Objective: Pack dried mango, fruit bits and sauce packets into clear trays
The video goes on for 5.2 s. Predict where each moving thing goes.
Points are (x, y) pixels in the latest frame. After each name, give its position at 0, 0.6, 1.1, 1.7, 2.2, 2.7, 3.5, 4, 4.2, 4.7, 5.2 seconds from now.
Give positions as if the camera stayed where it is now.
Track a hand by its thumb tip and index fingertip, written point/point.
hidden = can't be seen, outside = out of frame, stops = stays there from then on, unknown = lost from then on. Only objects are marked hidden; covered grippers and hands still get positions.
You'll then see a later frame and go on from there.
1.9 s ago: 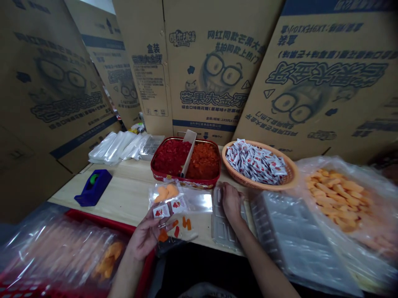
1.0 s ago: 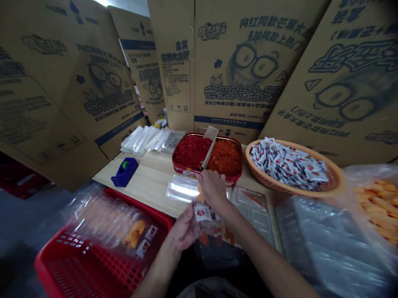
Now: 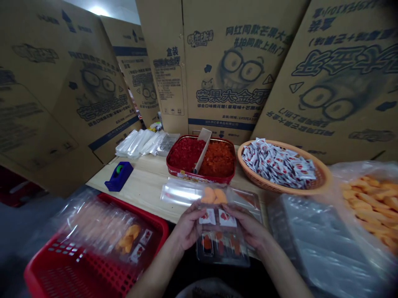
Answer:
filled clear snack tray: (220, 225) (244, 211) (250, 214) (253, 214) (272, 200) (250, 221) (270, 179) (274, 174) (267, 174) (250, 186) (239, 203)
clear plastic tray lid: (221, 226) (244, 211) (250, 214) (253, 214) (272, 200) (250, 221) (270, 179) (274, 174) (267, 174) (250, 186) (239, 203)
clear plastic sleeve bag: (185, 193) (185, 193) (185, 193) (198, 198) (211, 194) (244, 254) (225, 229) (232, 233) (236, 236) (231, 253) (244, 270)
left hand: (206, 209)/(208, 202) (194, 205)/(196, 198) (195, 192)/(196, 187) (195, 190)/(197, 191) (205, 191)/(199, 192) (222, 215)/(221, 211) (219, 221)/(208, 220) (223, 228)/(212, 224) (224, 224)/(214, 222) (220, 215)/(216, 210) (220, 209)/(222, 205)
right hand: (224, 205)/(220, 204) (252, 200)/(252, 196) (260, 201)/(261, 197) (267, 201)/(266, 196) (291, 194)/(289, 189) (260, 202)/(250, 196) (294, 176)/(293, 171) (293, 178)/(293, 172) (290, 180)/(291, 176) (271, 184)/(271, 173) (261, 186)/(255, 172)

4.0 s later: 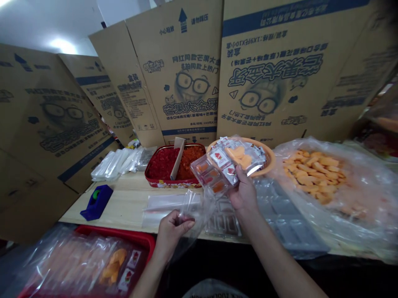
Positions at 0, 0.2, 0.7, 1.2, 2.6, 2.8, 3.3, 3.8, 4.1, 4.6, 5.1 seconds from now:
filled clear snack tray: (226, 166) (219, 167) (208, 179) (203, 196) (208, 184) (207, 176) (240, 161) (216, 168) (222, 169) (222, 160) (228, 161)
clear plastic tray lid: (226, 166) (219, 166) (208, 179) (202, 196) (208, 184) (207, 176) (239, 161) (216, 168) (223, 169) (223, 160) (229, 161)
clear plastic sleeve bag: (190, 219) (196, 221) (175, 234) hidden hidden hidden (164, 216) (189, 222) (210, 243) (214, 235) (222, 236)
left hand: (194, 221)/(187, 221) (195, 218)/(189, 220) (189, 210)/(188, 208) (188, 205)/(192, 202) unknown
right hand: (237, 165)/(238, 161) (233, 167)/(236, 164) (219, 173)/(222, 165) (213, 177)/(212, 167) (223, 169)/(223, 160) (223, 168)/(225, 159) (257, 162)/(262, 156) (235, 168)/(241, 161) (239, 171)/(246, 162) (242, 162)/(247, 153) (245, 163)/(252, 157)

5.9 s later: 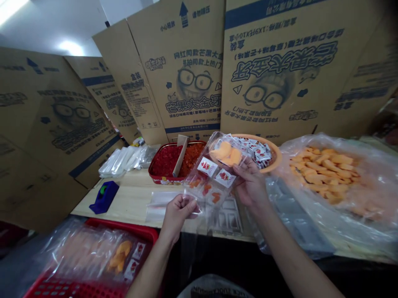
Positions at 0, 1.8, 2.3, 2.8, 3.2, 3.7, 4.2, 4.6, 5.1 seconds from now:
filled clear snack tray: (216, 172) (122, 268) (116, 251) stops
clear plastic tray lid: (216, 172) (114, 270) hidden hidden hidden hidden hidden hidden hidden
clear plastic sleeve bag: (196, 232) (106, 270) hidden hidden hidden hidden hidden hidden hidden
clear compartment tray: (295, 215) (295, 215) (295, 215) (295, 215) (268, 221) (267, 216) (257, 215) (259, 217) (256, 216)
dried mango slice: hidden hidden hidden hidden hidden hidden hidden (337, 178) (261, 188)
left hand: (196, 202)/(193, 203) (98, 268)/(102, 268) unknown
right hand: (233, 167)/(238, 156) (226, 182)/(227, 175) (265, 178)/(265, 173) (267, 180)/(266, 182) (261, 182)/(261, 182) (270, 175)/(265, 174) (326, 180)/(319, 180) (332, 176)/(329, 181) (268, 185)/(262, 181)

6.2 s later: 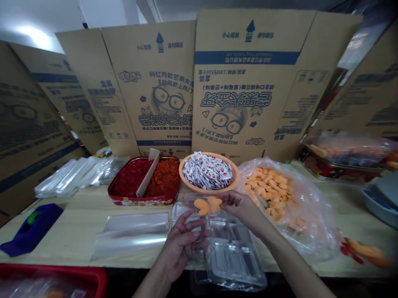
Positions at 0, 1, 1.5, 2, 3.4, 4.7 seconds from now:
clear compartment tray: (205, 233) (126, 246) (100, 231) (95, 209) (99, 200) (95, 199)
dried mango slice: (201, 206) (119, 218) (82, 219) (85, 199) (87, 193) (87, 191)
dried mango slice: (214, 204) (132, 214) (97, 212) (97, 194) (97, 189) (97, 187)
orange fruit bits: hidden hidden hidden (158, 190) (113, 200) hidden
left hand: (199, 234)/(193, 211) (112, 245)/(117, 224) (76, 242)/(82, 226) (88, 215)/(88, 203) (88, 208)/(88, 198) (91, 204)/(91, 193)
right hand: (219, 205)/(216, 199) (174, 193)/(173, 195) unknown

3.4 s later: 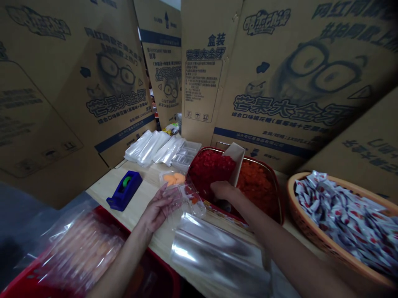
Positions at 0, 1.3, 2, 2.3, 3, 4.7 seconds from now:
clear compartment tray: (182, 195) (182, 194) (180, 192) (183, 192) (182, 192) (190, 191)
dried mango slice: (170, 179) (171, 178) (171, 178) (170, 177) (170, 177) (176, 174)
dried mango slice: (178, 178) (180, 176) (180, 176) (179, 176) (180, 175) (186, 173)
orange fruit bits: (195, 199) hidden hidden hidden hidden (207, 202)
red fruit bits: hidden (193, 199) (179, 205) (179, 202) hidden (195, 203)
left hand: (172, 200)/(168, 183) (176, 197)/(172, 179) (177, 197)/(173, 180) (176, 196)/(172, 180) (177, 197)/(172, 180) (182, 194)/(177, 178)

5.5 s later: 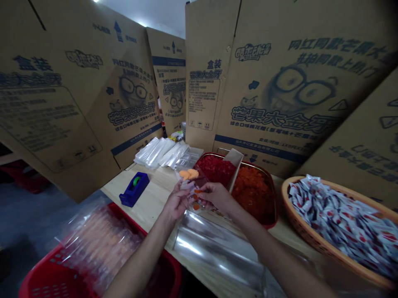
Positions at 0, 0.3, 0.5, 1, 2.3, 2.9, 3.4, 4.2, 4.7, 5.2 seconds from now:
clear compartment tray: (195, 190) (196, 190) (195, 191) (197, 195) (216, 258) (212, 257) (235, 262) (278, 274) (282, 276) (279, 282)
dried mango slice: (185, 175) (186, 175) (184, 176) (185, 178) (206, 220) (200, 220) (222, 222) (262, 227) (264, 229) (264, 231)
dried mango slice: (193, 174) (194, 173) (193, 174) (194, 177) (219, 222) (213, 221) (236, 225) (280, 234) (282, 234) (283, 239)
orange fruit bits: hidden hidden hidden (212, 201) (240, 288) (233, 283) (260, 295) outside outside outside
red fruit bits: hidden hidden hidden (200, 204) (218, 280) (211, 277) (236, 284) (283, 296) outside outside
orange fruit bits: (197, 192) (196, 202) (194, 203) (192, 208) (204, 282) (199, 283) (223, 286) (265, 292) outside outside
white and red sauce packets: hidden hidden hidden hidden hidden hidden hidden (335, 222) (282, 257) (279, 267)
left hand: (190, 192)/(185, 178) (190, 192)/(185, 179) (189, 192)/(184, 179) (187, 196)/(184, 182) (203, 250)/(198, 223) (200, 252)/(196, 223) unknown
right hand: (199, 194)/(199, 194) (204, 190)/(205, 191) (212, 190)/(212, 193) (310, 174)/(326, 163) (305, 245)/(294, 250) (286, 225)/(284, 235) (308, 216)/(301, 213) (337, 222)/(335, 230) (299, 245)/(307, 257) (296, 270)/(296, 266)

